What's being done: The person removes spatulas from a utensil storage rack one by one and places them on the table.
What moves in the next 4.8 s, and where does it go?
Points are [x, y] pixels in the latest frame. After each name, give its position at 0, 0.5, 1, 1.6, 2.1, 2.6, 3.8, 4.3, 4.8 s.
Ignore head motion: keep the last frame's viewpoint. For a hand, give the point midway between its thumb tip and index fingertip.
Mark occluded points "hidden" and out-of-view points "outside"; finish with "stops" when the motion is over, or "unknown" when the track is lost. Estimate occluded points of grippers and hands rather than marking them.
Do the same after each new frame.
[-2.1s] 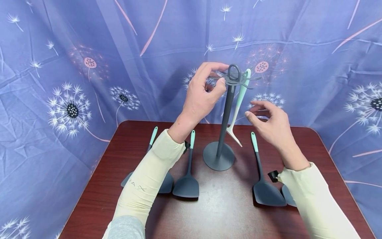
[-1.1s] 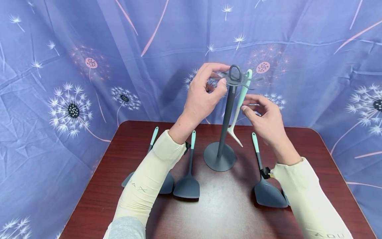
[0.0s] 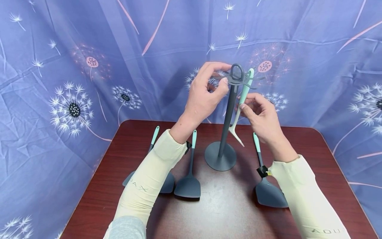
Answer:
white spatula with mint-green handle: [240, 108] [241, 109] [243, 108] [246, 107] [249, 108] [257, 108] [285, 116] [300, 119] [309, 122]
right hand: [242, 102] [243, 103] [245, 102] [248, 101] [251, 100] [259, 101] [289, 105] [305, 108] [316, 110]

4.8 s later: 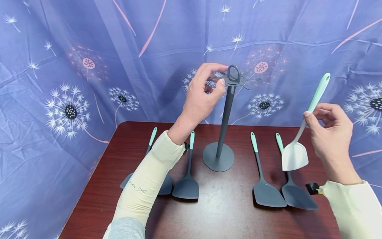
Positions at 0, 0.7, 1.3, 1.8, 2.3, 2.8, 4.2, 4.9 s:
white spatula with mint-green handle: [305, 122] [319, 132] [324, 140] [324, 148] [322, 154] [318, 160] [313, 168] [313, 169]
right hand: [312, 110] [324, 116] [328, 123] [324, 130] [322, 135] [317, 141] [310, 152] [309, 154]

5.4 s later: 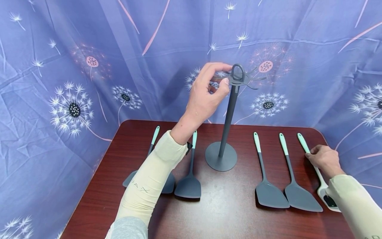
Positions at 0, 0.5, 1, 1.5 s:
right hand: [313, 156] [315, 155] [312, 145] [293, 137]

